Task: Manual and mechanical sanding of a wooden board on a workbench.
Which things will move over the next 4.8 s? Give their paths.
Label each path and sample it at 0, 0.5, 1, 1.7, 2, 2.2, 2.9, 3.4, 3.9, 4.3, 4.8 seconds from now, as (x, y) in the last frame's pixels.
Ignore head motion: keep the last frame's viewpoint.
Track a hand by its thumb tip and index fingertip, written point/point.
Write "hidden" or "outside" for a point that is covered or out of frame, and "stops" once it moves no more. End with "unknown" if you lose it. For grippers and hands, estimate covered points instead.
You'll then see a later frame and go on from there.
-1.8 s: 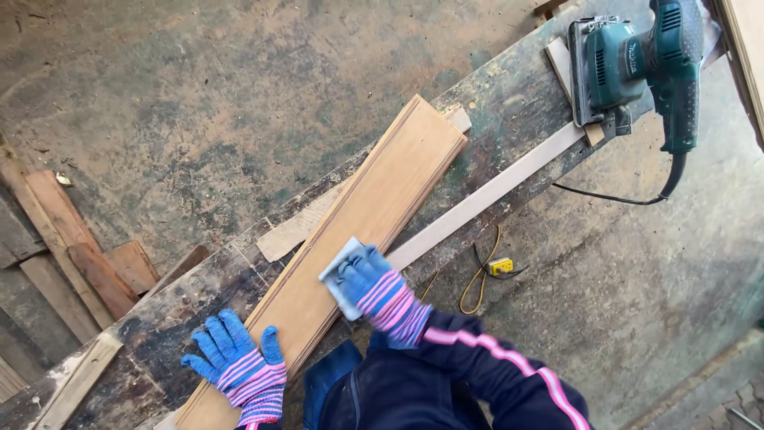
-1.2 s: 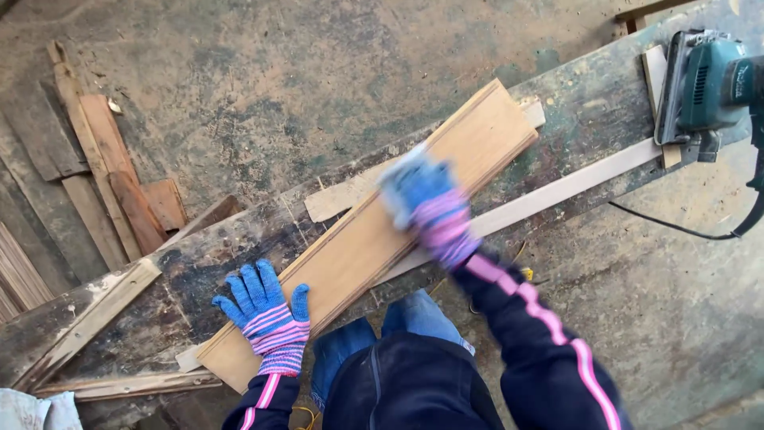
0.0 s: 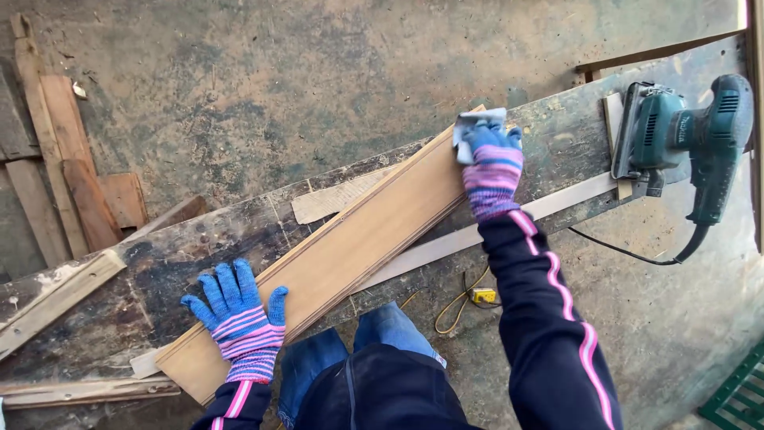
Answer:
folded pale blue sandpaper: (477, 134) (434, 182) (347, 311) (367, 350) (444, 292) (482, 197) (358, 257) (408, 215) (453, 191) (414, 211) (349, 269)
left hand: (284, 290)/(237, 262) (280, 293)/(234, 265) (316, 316)/(286, 290) (338, 315)/(350, 305) (408, 278)/(421, 271) (349, 294)/(354, 278) (282, 266)/(229, 269) stops
right hand: (465, 138)/(458, 141) (425, 205)/(418, 181) (353, 336)/(343, 318) (405, 356)/(380, 343) (468, 294)/(446, 282) (494, 211)/(477, 192) (373, 247)/(376, 247) (415, 215)/(408, 211) (454, 192)/(445, 195) (416, 209)/(419, 209) (366, 265)/(359, 260)

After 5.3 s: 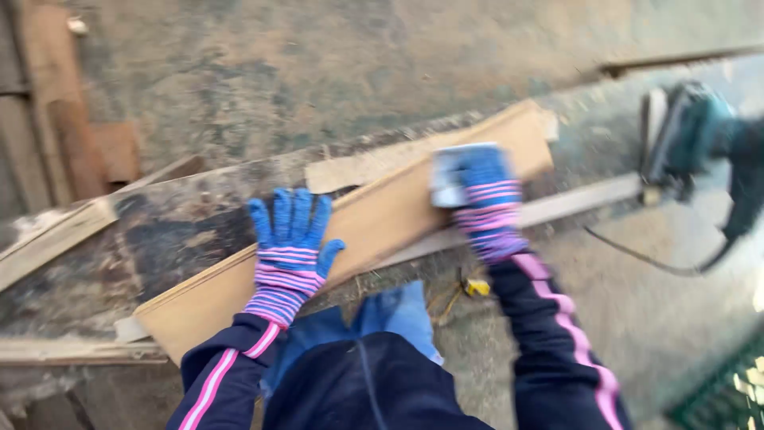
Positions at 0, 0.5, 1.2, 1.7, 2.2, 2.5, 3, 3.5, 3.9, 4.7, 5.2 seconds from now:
folded pale blue sandpaper: (461, 174) (481, 144) (345, 224) (366, 206) (404, 186) (480, 149) (435, 175) (432, 174) (353, 240) (514, 169) (535, 151)
left hand: (341, 247)/(323, 199) (335, 236)/(313, 187) (331, 236)/(311, 192) (320, 230)/(274, 198) (310, 229)/(262, 200) (305, 226)/(256, 201) (304, 228)/(256, 203) (303, 230)/(257, 204) (304, 229)/(256, 202) (303, 231)/(257, 204) (306, 268)/(263, 216)
right hand: (449, 191)/(453, 172) (463, 162)/(466, 152) (377, 218)/(372, 203) (392, 211)/(384, 178) (405, 205)/(407, 167) (467, 177)/(460, 147) (438, 193)/(428, 171) (434, 194)/(427, 165) (383, 228)/(371, 208) (511, 185)/(510, 160) (516, 174)/(520, 156)

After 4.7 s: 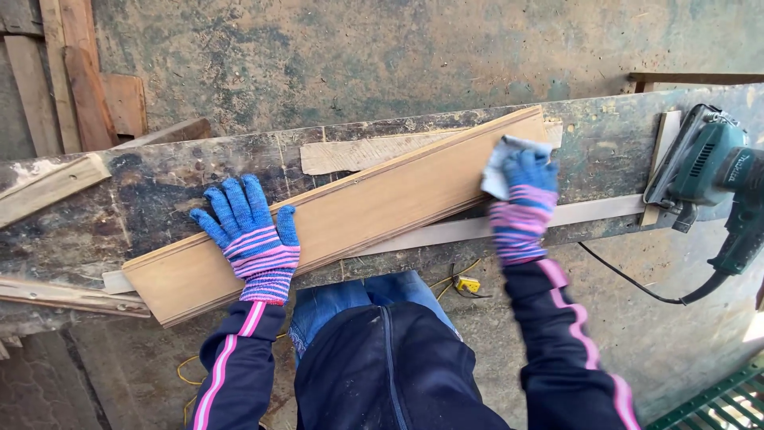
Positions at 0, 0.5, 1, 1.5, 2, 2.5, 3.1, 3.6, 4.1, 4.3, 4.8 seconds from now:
folded pale blue sandpaper: (511, 166) (535, 150) (468, 189) (413, 213) (399, 215) (393, 219) (475, 187) (394, 227) (379, 225) (513, 172) (525, 161)
left hand: (291, 208)/(246, 177) (290, 246)/(250, 190) (283, 244)/(243, 186) (279, 240)/(238, 183) (281, 241)/(240, 186) (283, 242)/(243, 188) (284, 241)/(244, 189) (282, 234)/(247, 188) stops
right hand: (507, 182)/(508, 157) (514, 171)/(519, 153) (454, 196)/(454, 185) (405, 218)/(402, 208) (399, 228)/(393, 214) (402, 232)/(390, 211) (464, 198)/(460, 186) (401, 236)/(392, 221) (388, 235)/(378, 220) (498, 183)/(498, 169) (501, 165)/(506, 155)

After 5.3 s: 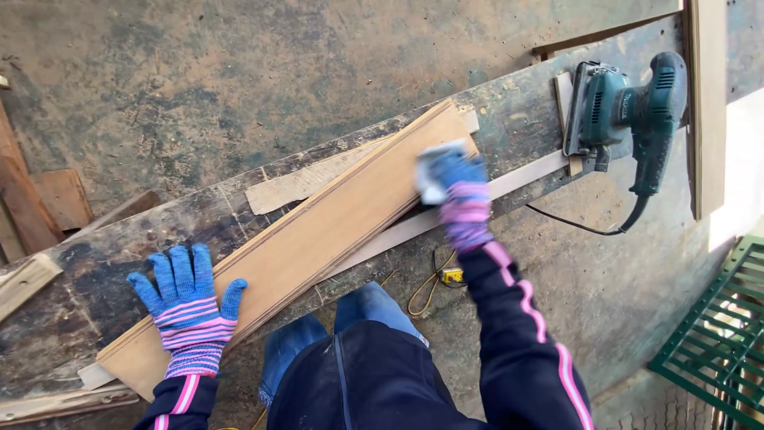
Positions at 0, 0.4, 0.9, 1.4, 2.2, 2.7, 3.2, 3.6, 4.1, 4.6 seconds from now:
folded pale blue sandpaper: (439, 171) (358, 242) (310, 264) (294, 263) (424, 156) (319, 241) (241, 307) (411, 180) (398, 194) (312, 256)
left hand: (244, 286)/(198, 249) (243, 284)/(198, 247) (232, 279)/(178, 257) (226, 284)/(166, 270) (224, 288)/(163, 275) (203, 297)/(144, 292) (169, 328)/(105, 325) (164, 326)/(98, 323) (170, 329)/(105, 325) (235, 264)/(172, 274)
right hand: (429, 186)/(425, 172) (376, 237)/(366, 224) (335, 254)/(323, 238) (318, 258)/(302, 237) (408, 173)/(403, 161) (329, 247)/(315, 237) (269, 300)/(267, 296) (382, 188)/(380, 179) (387, 191)/(395, 199) (323, 252)/(316, 246)

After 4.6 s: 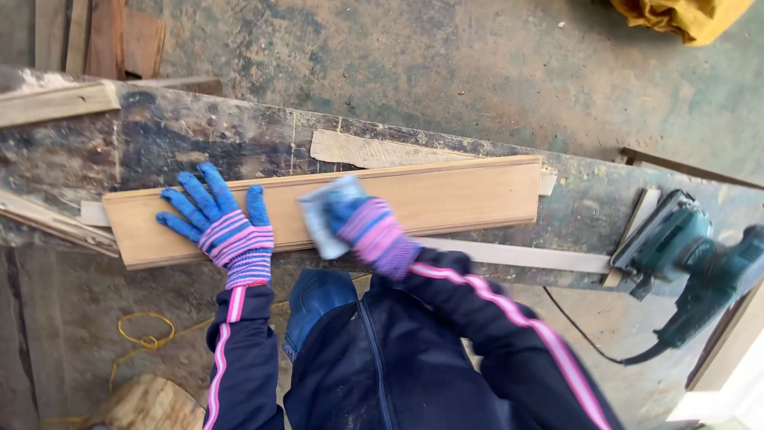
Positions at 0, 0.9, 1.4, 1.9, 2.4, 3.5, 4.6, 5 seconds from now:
folded pale blue sandpaper: (331, 216) (454, 178) (356, 212) (370, 223) (575, 235) (175, 230) (278, 164) (284, 163)
teal electric sander: (690, 253) (690, 253) (690, 253) (690, 253) (690, 253) (692, 244) (554, 197) (546, 196)
left hand: (260, 186)/(198, 164) (264, 189)/(208, 168) (265, 189)/(208, 171) (264, 191)/(201, 170) (271, 206)/(213, 185) (230, 233)/(216, 223) (294, 184)/(260, 165) (301, 186)/(269, 169)
right hand: (343, 218)/(339, 208) (450, 183)/(446, 180) (381, 208)/(374, 199) (383, 221)/(379, 207) (564, 249)/(570, 226) (710, 308)/(738, 276) (617, 233)/(604, 208) (607, 221)/(585, 200)

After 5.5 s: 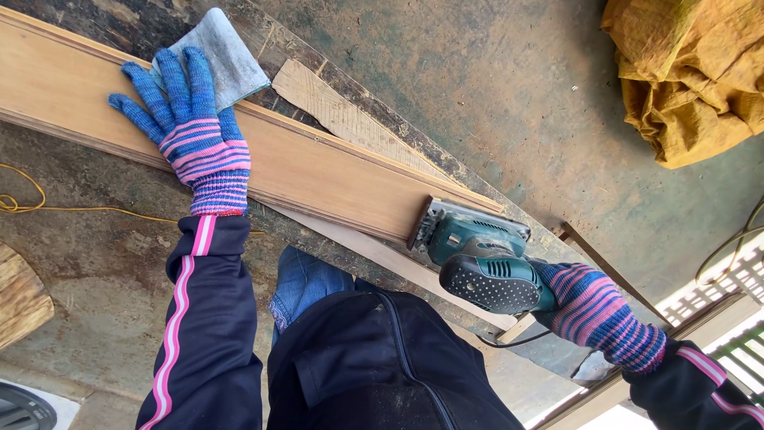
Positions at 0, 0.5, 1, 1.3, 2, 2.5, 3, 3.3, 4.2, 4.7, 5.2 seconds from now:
folded pale blue sandpaper: (221, 59) (223, 60) (222, 63) (221, 68) (220, 71) (220, 74) (217, 76) (216, 78) (216, 84) (218, 86) (220, 92)
teal electric sander: (480, 256) (477, 252) (472, 249) (465, 248) (451, 243) (439, 242) (423, 236) (418, 232) (394, 226) (377, 219) (362, 209)
left hand: (229, 110)/(193, 59) (232, 110)/(196, 59) (235, 108)/(197, 59) (234, 106)/(200, 59) (231, 107)/(199, 61) (235, 109)/(200, 66) (233, 110)/(193, 65) (231, 112)/(193, 67) (234, 116)/(191, 71) (236, 119)/(196, 74) (232, 123)/(197, 81)
right hand: (527, 313)/(517, 272) (520, 309)/(517, 277) (514, 309)/(512, 276) (505, 307)/(502, 271) (489, 305)/(488, 271) (473, 304)/(470, 271) (454, 302)/(448, 264) (450, 300)/(447, 262) (420, 293)/(419, 258) (399, 286)/(399, 249) (381, 276)/(376, 236)

